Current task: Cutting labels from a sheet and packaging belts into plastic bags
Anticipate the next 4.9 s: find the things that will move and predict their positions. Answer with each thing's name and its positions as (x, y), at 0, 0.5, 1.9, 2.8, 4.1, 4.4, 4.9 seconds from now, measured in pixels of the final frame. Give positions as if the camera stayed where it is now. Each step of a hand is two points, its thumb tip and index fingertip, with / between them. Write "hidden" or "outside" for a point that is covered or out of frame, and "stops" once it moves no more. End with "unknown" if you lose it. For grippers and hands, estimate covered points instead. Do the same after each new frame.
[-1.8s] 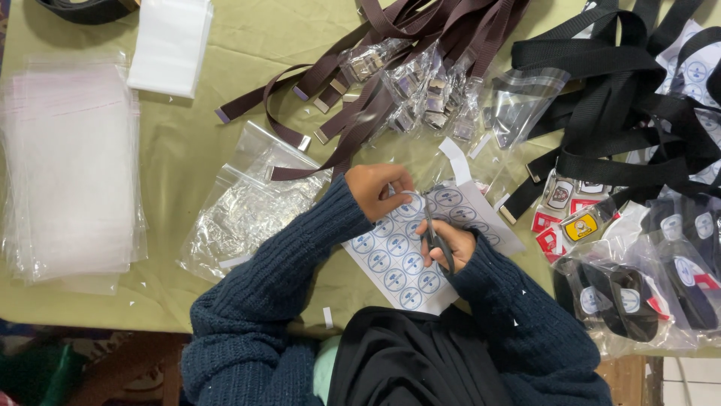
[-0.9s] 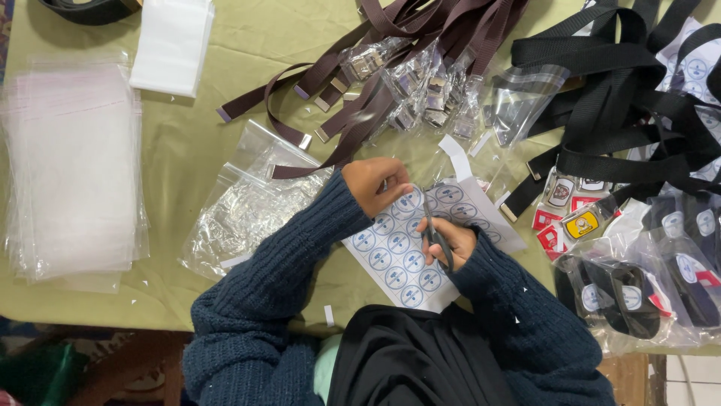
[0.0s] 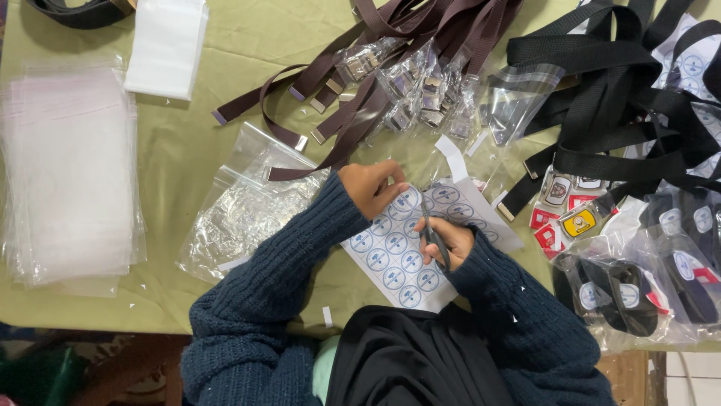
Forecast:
black-handled scissors: (430, 235) (439, 231) (428, 219) (406, 245) stops
sheet of round blue labels: (418, 246) (428, 241) (436, 228) stops
single round blue logo label: hidden (413, 195) (391, 140) (396, 171) (391, 166) (428, 179) (494, 203)
clear bag with coiled black belt: (497, 133) (497, 133) (497, 133) (497, 133) (598, 178) (517, 198) (458, 193)
left hand: (402, 186)/(399, 183) (404, 187)/(395, 186) (381, 148)/(382, 147) (428, 198)/(430, 191) (415, 180)/(415, 166) (443, 201)/(441, 165) (419, 178)/(422, 159)
right hand: (426, 244)/(415, 229) (431, 242)/(420, 226) (417, 229)/(452, 215) (443, 234)/(453, 227) (605, 215)/(686, 230) (529, 219)/(579, 195) (504, 236)/(514, 213)

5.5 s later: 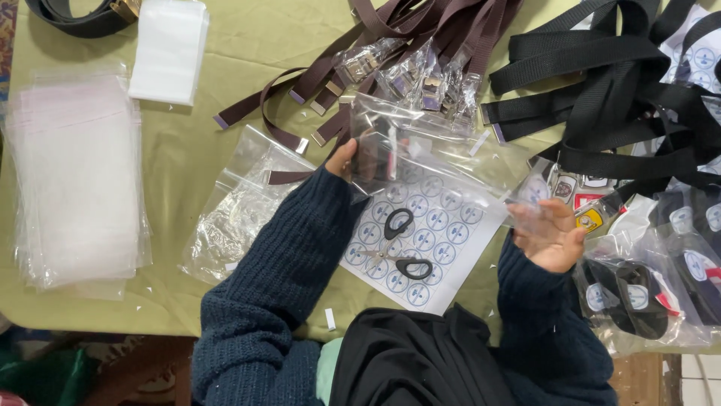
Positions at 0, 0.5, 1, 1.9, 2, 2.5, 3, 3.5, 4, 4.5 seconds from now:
single round blue logo label: (530, 197) (521, 204) (478, 202) (478, 184) (473, 190) (460, 208) (450, 201) (443, 223) (437, 209) (436, 211)
clear bag with coiled black belt: (428, 161) (428, 170) (421, 174) (433, 191) (433, 188) (438, 197) (436, 201) (438, 217) (436, 221) (437, 224)
left hand: (354, 137)/(380, 126) (368, 141)/(392, 130) (392, 167)/(401, 145) (386, 192)/(400, 163) (387, 187)/(398, 157) (385, 181)/(405, 158) (383, 180)/(401, 165) (386, 189)/(409, 170) (405, 209)/(419, 188) (411, 201)/(432, 178)
right hand: (586, 228)/(547, 202) (534, 223)/(526, 219) (472, 220)/(477, 210) (489, 219)/(485, 199) (488, 220)/(480, 202) (473, 232)/(469, 218) (461, 232)/(453, 219) (474, 250)/(453, 237) (464, 233)/(447, 218) (468, 229)/(450, 215)

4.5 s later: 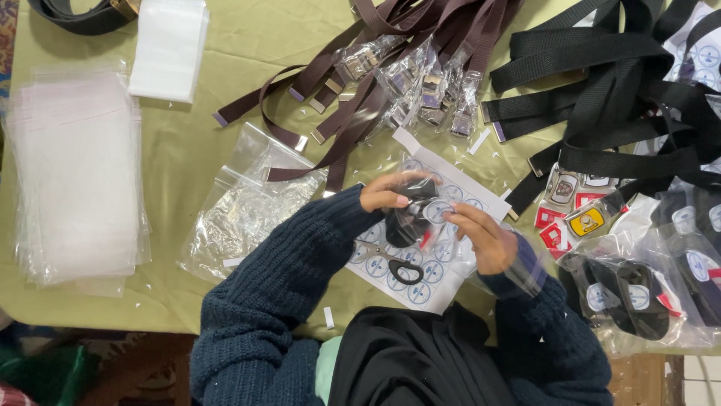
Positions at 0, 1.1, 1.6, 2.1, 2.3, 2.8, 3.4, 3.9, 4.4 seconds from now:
single round blue logo label: (437, 211) (428, 204) (424, 203) (413, 188) (420, 197) (395, 164) (402, 177) (436, 196) (414, 215)
clear bag with coiled black belt: (437, 223) (435, 226) (434, 225) (439, 224) (439, 224) (458, 184) (465, 188) (493, 179) (453, 191)
left hand: (412, 201)/(434, 177) (426, 209)/(435, 183) (430, 203)/(436, 178) (421, 200)/(423, 171) (426, 207)/(428, 180) (401, 168)/(418, 153) (411, 174)/(420, 149) (394, 165)/(405, 131) (409, 176)/(410, 171)
right hand: (469, 229)/(451, 215) (456, 232)/(446, 210) (452, 231)/(437, 205) (507, 237)/(484, 219) (479, 223)/(469, 201) (577, 222)/(592, 218) (472, 219)/(474, 216) (543, 214)/(535, 215) (509, 207)/(512, 205)

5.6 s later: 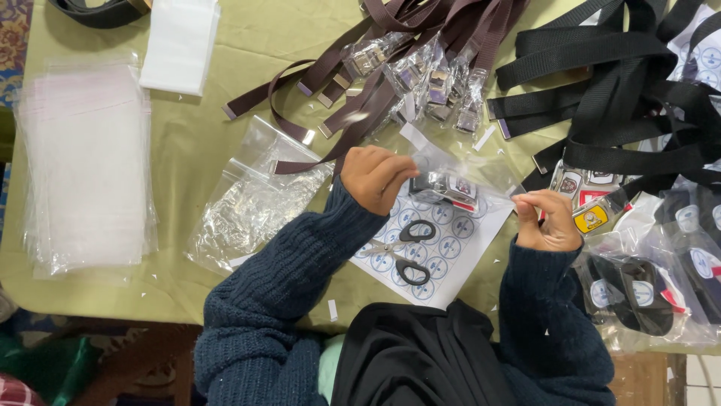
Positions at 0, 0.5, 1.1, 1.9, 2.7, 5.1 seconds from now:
single round blue logo label: (426, 194) (437, 237) (459, 237) (459, 236) hidden (547, 275)
clear bag with coiled black belt: (456, 183) (461, 227) (481, 231) (484, 230) hidden (551, 284)
left hand: (418, 169)/(416, 166) (424, 183)/(423, 182) (441, 252)/(451, 214) (447, 240)/(458, 208) (435, 211)/(447, 209) (428, 203)/(448, 204)
right hand: (518, 196)/(523, 197) (541, 217)/(534, 211) (561, 205)/(559, 205) (518, 257)/(548, 209) unknown

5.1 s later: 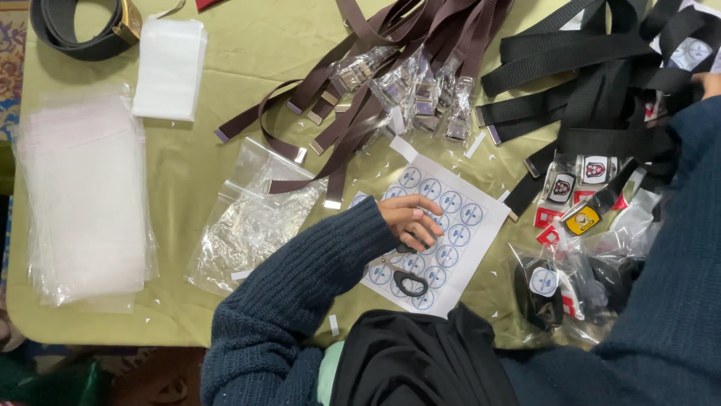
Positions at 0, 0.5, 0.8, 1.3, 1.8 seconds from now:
bunch of black webbing belts: hidden hidden hidden (518, 65) (551, 67)

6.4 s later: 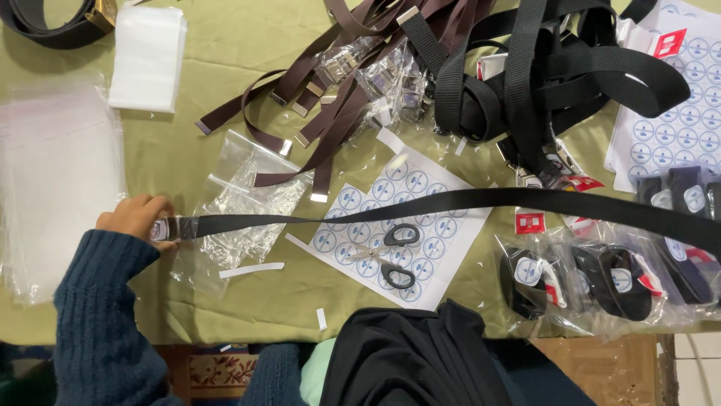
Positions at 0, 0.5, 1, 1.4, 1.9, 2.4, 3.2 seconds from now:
black belt with red-tagged buckle: (428, 203) (386, 227) (396, 226) (464, 225) (391, 211) (305, 218) (287, 188)
left hand: (175, 250)/(169, 218) (75, 212)/(81, 212) (118, 187)/(104, 171) (421, 256)/(467, 210) (394, 183)/(419, 194) (254, 199)/(257, 193) (408, 213)/(395, 210)

